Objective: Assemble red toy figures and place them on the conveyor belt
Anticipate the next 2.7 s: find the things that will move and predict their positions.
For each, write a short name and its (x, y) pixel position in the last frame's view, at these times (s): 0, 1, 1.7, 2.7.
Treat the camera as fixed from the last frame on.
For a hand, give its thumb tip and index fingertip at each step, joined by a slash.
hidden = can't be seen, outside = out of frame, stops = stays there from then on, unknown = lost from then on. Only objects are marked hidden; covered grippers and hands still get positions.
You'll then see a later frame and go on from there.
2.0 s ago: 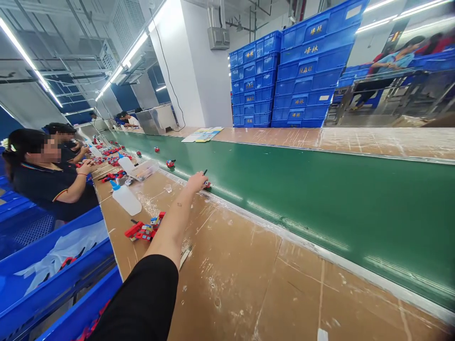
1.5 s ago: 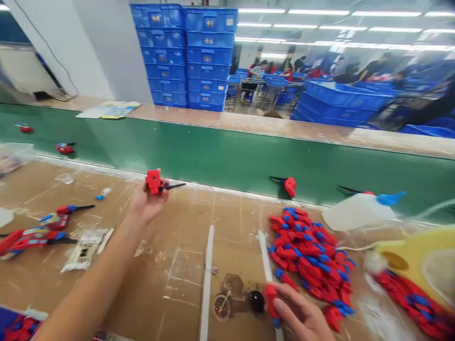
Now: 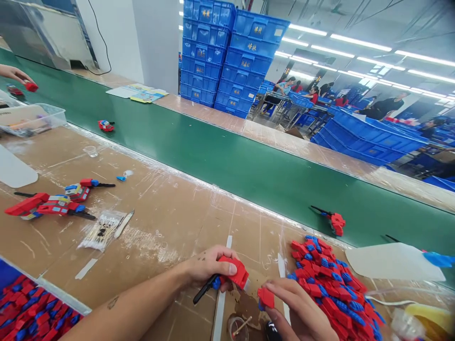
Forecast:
red toy robot body with black gun: (232, 272) (227, 291) (310, 282) (283, 198)
small red and blue toy arm: (266, 298) (241, 326) (337, 318) hidden
left hand: (238, 271)/(237, 272) (225, 319)/(244, 245) (226, 234)/(229, 232) (227, 233)/(226, 238)
right hand: (269, 302)/(263, 286) (243, 329)/(214, 269) outside/(320, 264) (277, 205)/(280, 186)

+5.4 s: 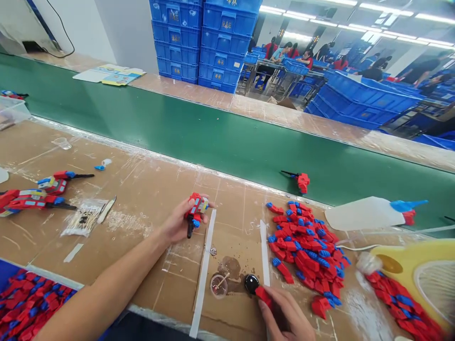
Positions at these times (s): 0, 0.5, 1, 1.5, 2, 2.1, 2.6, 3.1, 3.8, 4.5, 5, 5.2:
red toy robot body with black gun: (197, 208) (191, 222) (183, 243) (178, 246) (177, 250) (176, 253) (145, 227) (178, 230) (241, 153) (255, 165) stops
small red and blue toy arm: hidden hidden hidden (225, 249) (217, 265) (215, 269) (228, 238) (249, 245) hidden hidden hidden hidden
small red and blue toy arm: (275, 208) (275, 208) (275, 208) (275, 208) (275, 208) (275, 208) (275, 208) (275, 208) (275, 208) (275, 208) (274, 206) (284, 235)
left hand: (196, 199)/(206, 198) (205, 222)/(214, 230) (210, 242)/(220, 247) (209, 246)/(215, 251) (210, 257)/(225, 236) (206, 260)/(222, 240) (202, 210)/(215, 243) (201, 209)/(217, 211) (199, 208)/(214, 209) (200, 209)/(213, 212) stops

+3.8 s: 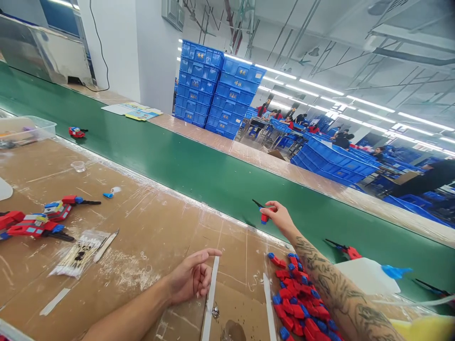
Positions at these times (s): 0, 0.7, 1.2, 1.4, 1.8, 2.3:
red toy robot body with black gun: (265, 213) (281, 230) stops
small red and blue toy arm: (277, 260) (277, 260) (280, 260) (295, 297) outside outside
right hand: (261, 205)/(264, 206) (268, 226)/(270, 223) (271, 257)/(271, 257) (290, 299)/(284, 288) outside outside

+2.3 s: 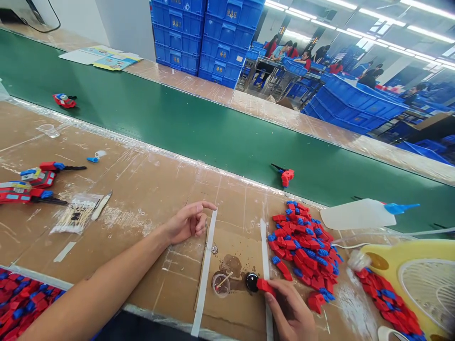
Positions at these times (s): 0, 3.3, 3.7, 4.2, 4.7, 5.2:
red toy robot body with black gun: (65, 101) (173, 168) (223, 238) (214, 242) (209, 248) (205, 271)
small red and blue toy arm: (265, 286) hidden (271, 261) (258, 270) (243, 281) (223, 295)
left hand: (205, 207)/(215, 210) (168, 155)/(180, 155) (219, 225)/(233, 234) (218, 240)/(229, 251) (221, 248)/(235, 242) (212, 278)/(234, 221)

